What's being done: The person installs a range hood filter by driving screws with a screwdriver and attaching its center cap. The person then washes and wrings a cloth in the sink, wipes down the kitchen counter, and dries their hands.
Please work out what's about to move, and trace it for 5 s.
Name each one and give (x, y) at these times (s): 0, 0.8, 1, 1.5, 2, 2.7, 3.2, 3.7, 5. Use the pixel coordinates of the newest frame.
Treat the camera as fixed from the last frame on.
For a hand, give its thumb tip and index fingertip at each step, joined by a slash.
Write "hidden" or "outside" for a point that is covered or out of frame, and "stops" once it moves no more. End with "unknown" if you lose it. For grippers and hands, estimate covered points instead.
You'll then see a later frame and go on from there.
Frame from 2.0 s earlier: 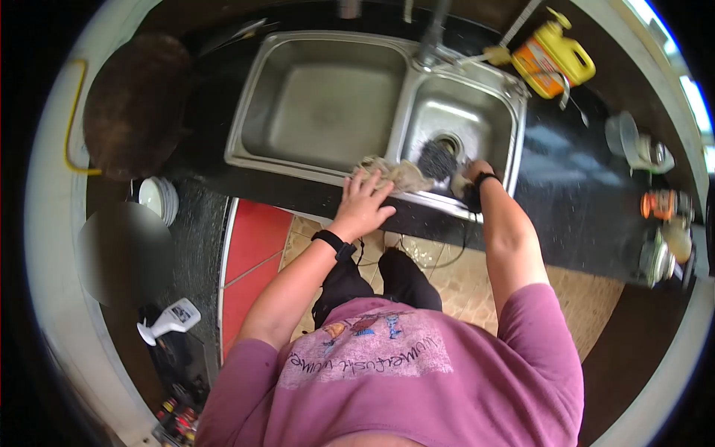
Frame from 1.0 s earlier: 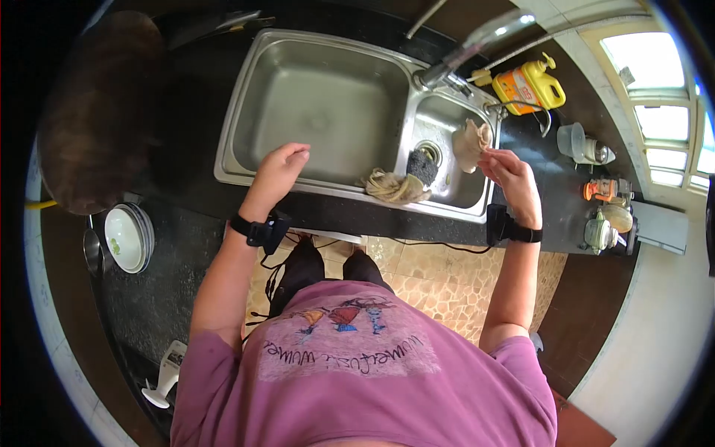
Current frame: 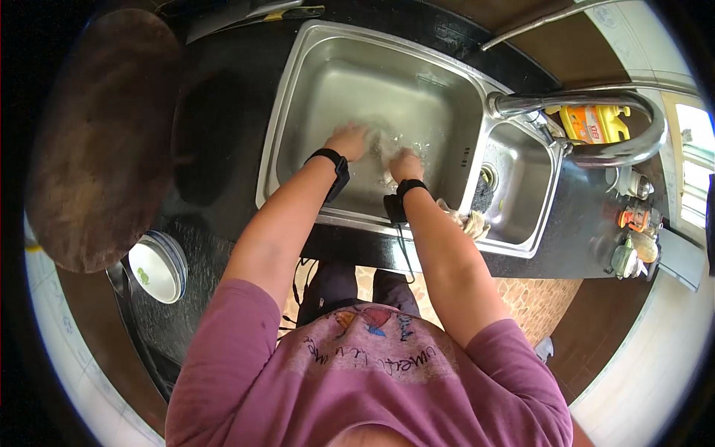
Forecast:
off-white dishcloth: (382, 145) (408, 108) (386, 117) (372, 137) (397, 126) (384, 139) (385, 160) (387, 150) (376, 157)
left hand: (358, 140)/(363, 125) (364, 95)/(359, 87) (341, 112)/(342, 108) (330, 154)/(330, 158) (392, 122)/(394, 112) (349, 136)/(348, 154) (366, 148)/(376, 149) (376, 121)/(397, 135) (389, 143)/(387, 161)
right hand: (391, 158)/(405, 145) (458, 122)/(461, 115) (429, 138)/(427, 134) (395, 178)/(393, 175) (394, 128)/(398, 115) (401, 151)/(398, 152) (415, 134)/(410, 134) (420, 124)/(397, 117) (400, 124)/(401, 113)

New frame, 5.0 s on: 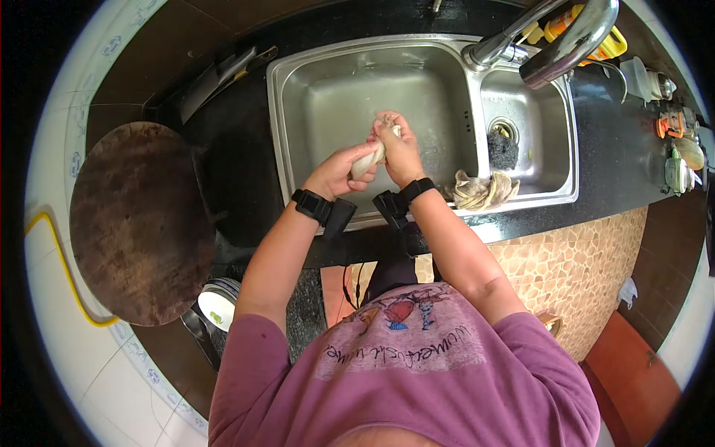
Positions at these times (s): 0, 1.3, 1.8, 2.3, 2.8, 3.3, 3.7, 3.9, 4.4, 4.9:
off-white dishcloth: (371, 156) (390, 154) (472, 193) (568, 187) (579, 174) hidden outside (573, 31) stops
white spray bottle: hidden hidden (295, 401) (295, 401) (295, 401) (295, 401) (295, 401) (295, 401) (299, 404) (310, 407)
red cabinet door: hidden hidden hidden hidden hidden hidden hidden hidden (495, 259) (498, 238)
left hand: (373, 141)/(379, 157) (386, 161)/(391, 156) (495, 220)/(499, 207) (608, 237)/(605, 231) (635, 214)/(632, 203) (650, 288)/(667, 243) (338, 386)/(331, 375) (317, 410)/(314, 404) (287, 405)/(282, 406) (305, 411)/(291, 409)
right hand: (377, 119)/(376, 108) (408, 153)/(405, 129) (531, 241)/(506, 216) (622, 203)/(617, 194) (611, 206)/(600, 177) unknown

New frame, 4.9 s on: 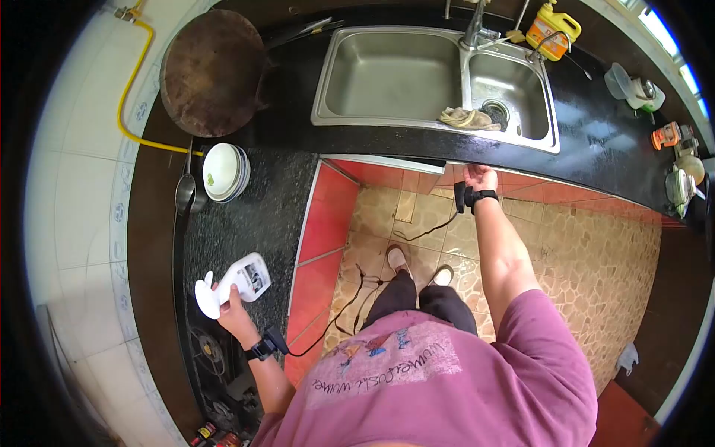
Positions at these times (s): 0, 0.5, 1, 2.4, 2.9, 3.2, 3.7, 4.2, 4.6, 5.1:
white spray bottle: (238, 282) (441, 230) (480, 204) hidden hidden hidden hidden hidden hidden hidden
red cabinet door: (483, 179) (522, 226) (538, 225) (522, 221) (500, 183) (476, 179) (548, 258) stops
left hand: (230, 286)/(217, 280) (438, 228)/(432, 208) (483, 194)/(476, 190) (506, 195)/(505, 196) (389, 213)/(392, 207) (357, 214)/(364, 207) (520, 124)/(556, 129) (548, 164)/(574, 169) (458, 159)/(466, 133) (488, 88)/(469, 81)
right hand: (480, 161)/(477, 157) (515, 258)/(513, 260) (548, 272)/(543, 272) (513, 260)/(510, 260) (474, 172)/(468, 175) (475, 159)/(469, 159) (447, 285)/(417, 261) (473, 318)/(457, 300) (460, 306)/(453, 288) (438, 337)/(466, 319)

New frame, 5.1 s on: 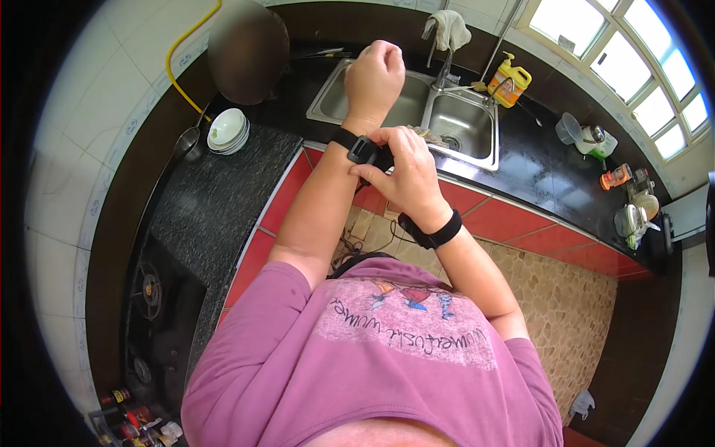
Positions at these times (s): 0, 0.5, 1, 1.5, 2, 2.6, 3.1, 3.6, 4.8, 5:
left hand: (397, 48)/(392, 50) (421, 111)/(420, 107) (419, 89)/(423, 91) (408, 120)/(406, 117) (407, 155)/(404, 147) (414, 155)/(407, 156) (362, 61)/(401, 45) (360, 53)/(397, 40) (372, 82)/(371, 90) (377, 99)/(373, 104)
right hand: (361, 165)/(377, 137) (369, 161)/(375, 138) (404, 145)/(412, 121) (393, 175)/(394, 149) (392, 170)/(394, 140) (378, 184)/(375, 168) (419, 137)/(396, 140) (423, 140)/(394, 160) (355, 91)/(348, 93) (364, 84)/(356, 86)

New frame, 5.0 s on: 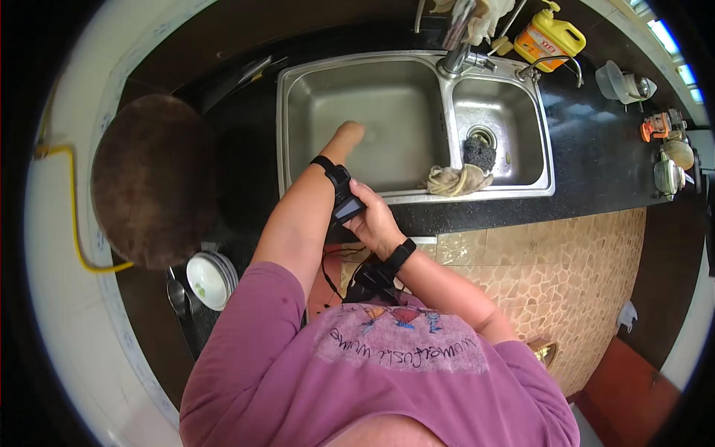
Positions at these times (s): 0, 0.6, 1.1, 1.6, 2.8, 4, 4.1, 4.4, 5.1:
round metal sink stopper: hidden hidden hidden (373, 134) (379, 120) (506, 165) stops
left hand: (364, 121)/(359, 126) (374, 137)/(374, 136) (371, 135)/(370, 138) (370, 141)/(371, 134) (383, 122)/(371, 114) (386, 132)/(372, 132) (385, 136)/(361, 136) (391, 117)/(392, 119) (400, 145)/(401, 144)
right hand: (355, 177)/(342, 180) (366, 150)/(357, 153) (370, 145)/(363, 149) (363, 165)/(355, 168) (350, 195)/(344, 196) (448, 247)/(431, 233) (443, 245)/(426, 232) (436, 231)/(422, 217) (395, 264)/(404, 227)

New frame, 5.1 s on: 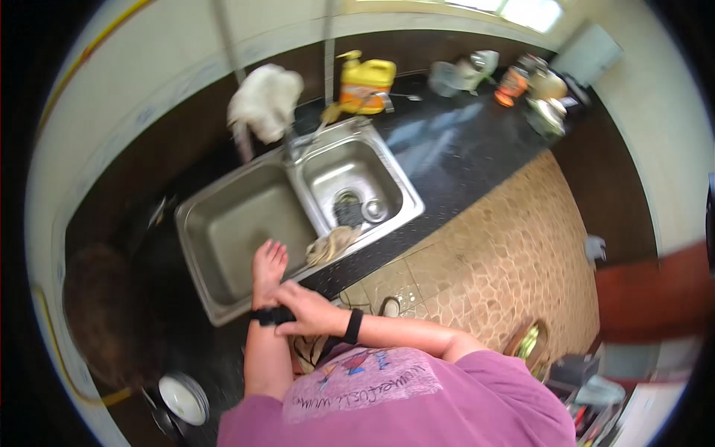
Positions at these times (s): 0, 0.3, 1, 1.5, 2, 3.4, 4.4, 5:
left hand: (268, 239)/(272, 238) (283, 244)/(288, 243) (406, 283)/(411, 284) (584, 324)/(577, 317) (607, 338)/(603, 334) (603, 348)/(609, 349) (461, 259)/(470, 259) (459, 288)/(506, 293)
right hand: (282, 328)/(274, 298) (300, 335)/(301, 315) (436, 377)/(445, 358) (530, 346)/(515, 336) (535, 363)/(523, 357) (516, 386)/(507, 382) (472, 354)/(463, 350) (460, 344)/(449, 339)

